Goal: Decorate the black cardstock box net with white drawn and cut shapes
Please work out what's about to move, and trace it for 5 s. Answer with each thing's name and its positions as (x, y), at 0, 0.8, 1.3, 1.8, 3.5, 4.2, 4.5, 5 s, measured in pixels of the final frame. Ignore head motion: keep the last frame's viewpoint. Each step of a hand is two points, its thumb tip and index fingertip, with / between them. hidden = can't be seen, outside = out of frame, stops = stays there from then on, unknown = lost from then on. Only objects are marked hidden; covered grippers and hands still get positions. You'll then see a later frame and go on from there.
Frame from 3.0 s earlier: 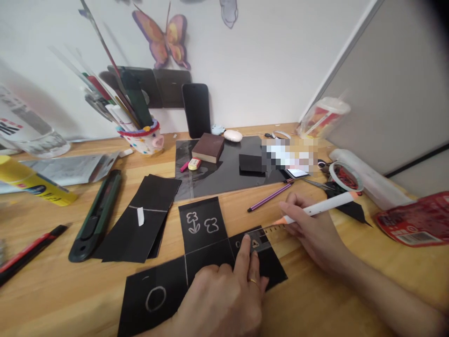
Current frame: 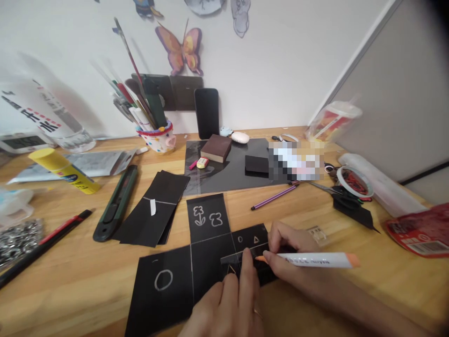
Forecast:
white marker with orange ends: (309, 260) (306, 257) (318, 249) (329, 226) (316, 247) (332, 229) (313, 241) (313, 253)
left hand: (251, 300)/(253, 268) (243, 293)/(255, 269) (248, 285)/(253, 266) (245, 286)/(253, 268) (243, 292)/(268, 268) (248, 290)/(266, 265) (245, 288)/(263, 263) (251, 287)/(265, 259)
right hand: (267, 253)/(279, 257) (272, 254)/(278, 258) (271, 237)/(288, 247) (279, 221)/(297, 238) (300, 253)/(293, 239) (296, 233)/(284, 224) (278, 237)/(290, 242) (277, 249)/(290, 254)

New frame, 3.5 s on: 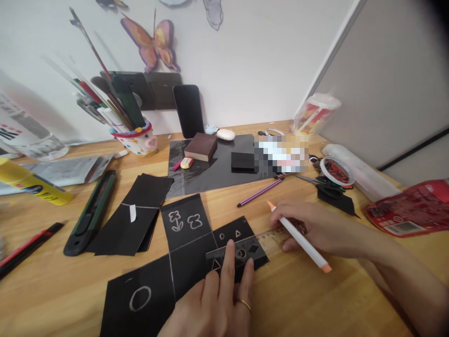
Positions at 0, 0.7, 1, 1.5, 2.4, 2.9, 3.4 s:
white marker with orange ends: (299, 238) (311, 219) (294, 233) (295, 245) (296, 242) (296, 239) (290, 238)
left hand: (227, 292)/(253, 264) (233, 288)/(251, 260) (230, 286)/(249, 259) (235, 285)/(251, 255) (234, 283)/(251, 256) (235, 286)/(250, 258) (234, 288)/(252, 257)
right hand: (285, 245)/(276, 232) (278, 226)/(267, 218) (261, 232)/(272, 236) (262, 244)/(274, 248) (266, 239)/(279, 243) (271, 242)/(280, 245) (263, 246)/(271, 246)

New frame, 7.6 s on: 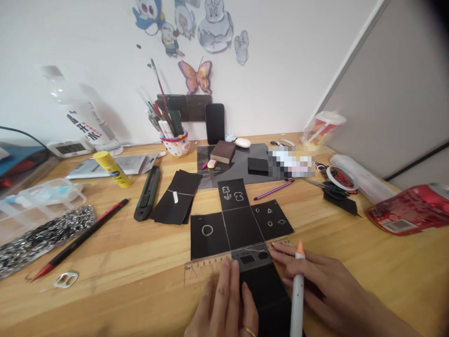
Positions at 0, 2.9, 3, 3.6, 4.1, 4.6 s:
white marker with orange ends: (298, 292) (264, 236) (264, 236) (287, 246) (275, 263) (271, 265)
clear plastic stencil ruler: (237, 261) hidden (204, 281) stops
cross-shaped black cardstock box net: (242, 227) (230, 230) stops
right hand: (294, 278)/(273, 260) (252, 239)/(240, 225) (252, 240)/(240, 224) (253, 243)/(249, 246) (247, 261)/(254, 267) (245, 266)/(252, 273)

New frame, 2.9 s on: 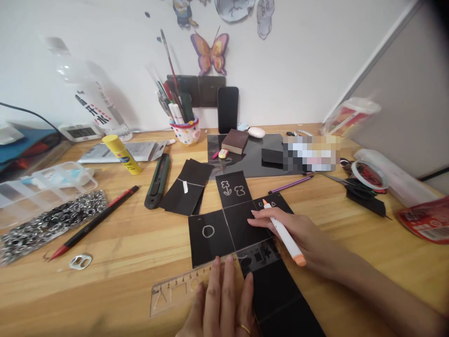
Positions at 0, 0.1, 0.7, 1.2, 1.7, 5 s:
white marker with orange ends: (284, 234) (284, 235) (316, 249) (297, 265) (291, 266) (319, 266)
right hand: (270, 236)/(257, 220) (271, 238)/(256, 219) (273, 242)/(268, 244) (264, 259)/(272, 266) (261, 264)/(269, 272) (284, 252)/(291, 262)

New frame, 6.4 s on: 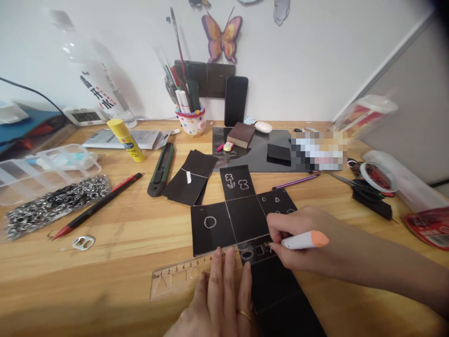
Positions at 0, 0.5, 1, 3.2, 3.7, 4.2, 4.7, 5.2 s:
white marker with orange ends: (299, 242) (284, 230) (280, 226) (308, 242) (314, 244) (330, 259) (333, 286) (337, 292)
clear plastic stencil ruler: (217, 264) (217, 264) (216, 264) hidden (212, 295) (209, 295) stops
right hand: (285, 243)/(287, 251) (273, 239)/(279, 245) (270, 238)/(278, 244) (293, 238)/(275, 224) (295, 239)/(279, 225) (295, 251)/(305, 265) (297, 264)/(305, 283) (296, 270)/(306, 290)

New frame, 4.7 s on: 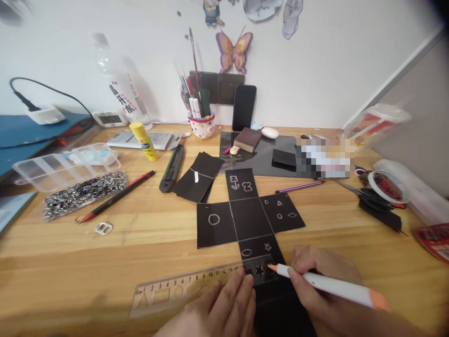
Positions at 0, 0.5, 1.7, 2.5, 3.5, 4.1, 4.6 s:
white marker with orange ends: (327, 285) (330, 291) (315, 270) (375, 214) (359, 218) (301, 243) (290, 225)
clear plastic stencil ruler: (207, 284) (207, 285) (207, 284) (207, 279) (232, 264) (215, 242) (226, 271)
cross-shaped black cardstock box net: (251, 218) (251, 218) (251, 218) (251, 218) (251, 218) (249, 223) (248, 205)
left hand: (249, 319)/(256, 296) (247, 316)/(255, 294) (245, 318)/(255, 293) (237, 328)/(263, 294) (201, 269)/(213, 241) (181, 251)/(179, 255) (203, 269)/(205, 277)
right hand: (293, 262)/(300, 281) (292, 269)/(300, 287) (280, 263)/(291, 276) (334, 202)/(345, 217) (319, 202)/(305, 207) (310, 295)/(275, 228) (301, 281)/(270, 210)

